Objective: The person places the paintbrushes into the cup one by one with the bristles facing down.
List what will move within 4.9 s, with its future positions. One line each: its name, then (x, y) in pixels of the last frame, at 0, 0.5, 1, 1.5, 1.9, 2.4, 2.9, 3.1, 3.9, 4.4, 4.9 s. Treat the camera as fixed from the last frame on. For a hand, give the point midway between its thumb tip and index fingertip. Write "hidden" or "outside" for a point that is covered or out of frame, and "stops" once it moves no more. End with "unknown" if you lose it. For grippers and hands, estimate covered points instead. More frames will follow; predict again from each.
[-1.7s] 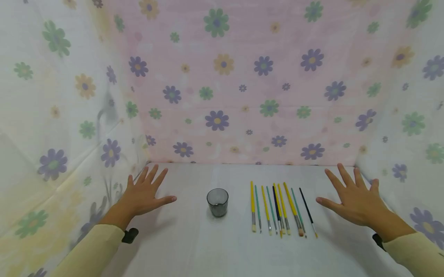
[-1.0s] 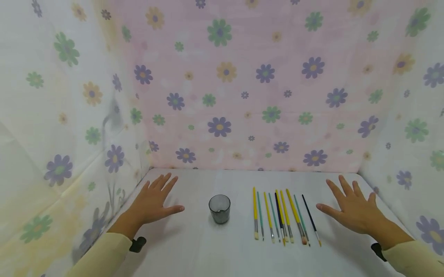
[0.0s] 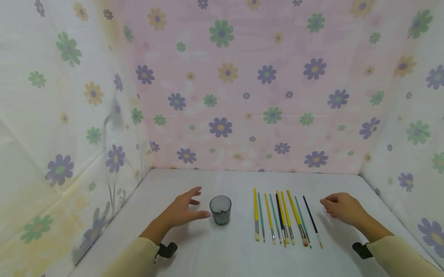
thin black paintbrush: (312, 221) (312, 221) (312, 221) (312, 221) (312, 221) (313, 220) (309, 215) (304, 212) (281, 192) (265, 182) (246, 178)
left hand: (202, 199) (211, 202) (216, 201) (218, 202) stops
right hand: (317, 201) (313, 206) (310, 209) (306, 212) (305, 213) (306, 213) (303, 205) (299, 202) (275, 185) (261, 178) (243, 173)

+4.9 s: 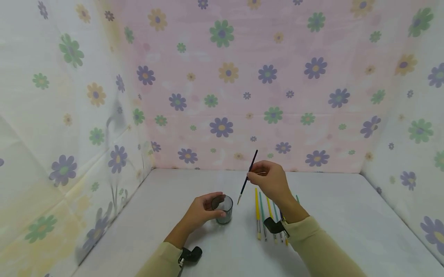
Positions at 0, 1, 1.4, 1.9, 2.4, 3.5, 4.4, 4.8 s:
thin black paintbrush: (247, 178) (227, 192) (228, 194) (221, 194) stops
right hand: (244, 173) (224, 185) (224, 187) (225, 187) (232, 184) (268, 187) (295, 201) (301, 205)

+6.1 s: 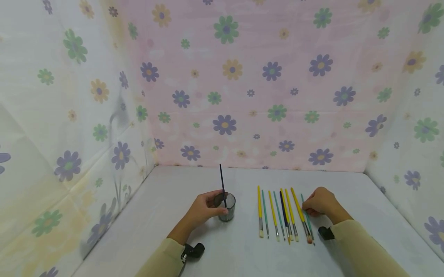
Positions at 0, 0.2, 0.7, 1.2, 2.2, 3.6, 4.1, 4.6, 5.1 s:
thin teal paintbrush: (308, 219) (308, 219) (306, 214) (298, 207) (273, 185) (236, 179) (233, 186) (230, 190) (224, 191)
right hand: (302, 207) (302, 207) (300, 201) (291, 192) (267, 169) (233, 168) (229, 175) (225, 179) (224, 180)

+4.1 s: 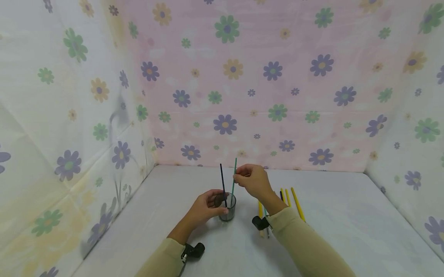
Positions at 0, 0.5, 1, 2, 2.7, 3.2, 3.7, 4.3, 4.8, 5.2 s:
thin teal paintbrush: (233, 186) (230, 190) (224, 191) stops
right hand: (229, 175) (225, 179) (224, 180) (240, 178) (264, 182) (281, 187) (294, 194) (300, 204) (297, 209) (297, 212)

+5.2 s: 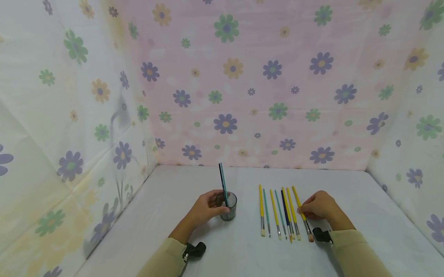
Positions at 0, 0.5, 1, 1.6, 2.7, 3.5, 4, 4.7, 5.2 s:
thick yellow paintbrush with brown bristles: (302, 214) (303, 214) (304, 211) (304, 205) (287, 184) (269, 173) (255, 168) (240, 167) (234, 175)
right hand: (298, 211) (299, 210) (300, 206) (299, 200) (281, 179) (265, 169) (251, 166) (236, 165) (229, 174)

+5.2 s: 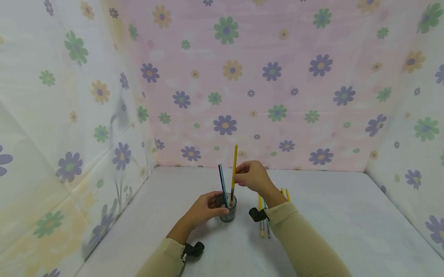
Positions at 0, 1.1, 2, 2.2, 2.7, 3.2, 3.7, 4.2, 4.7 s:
thick yellow paintbrush with brown bristles: (234, 176) (229, 188) stops
right hand: (228, 175) (224, 186) (225, 185) (227, 184) (243, 186) (264, 190) (280, 193) (290, 202) (288, 207)

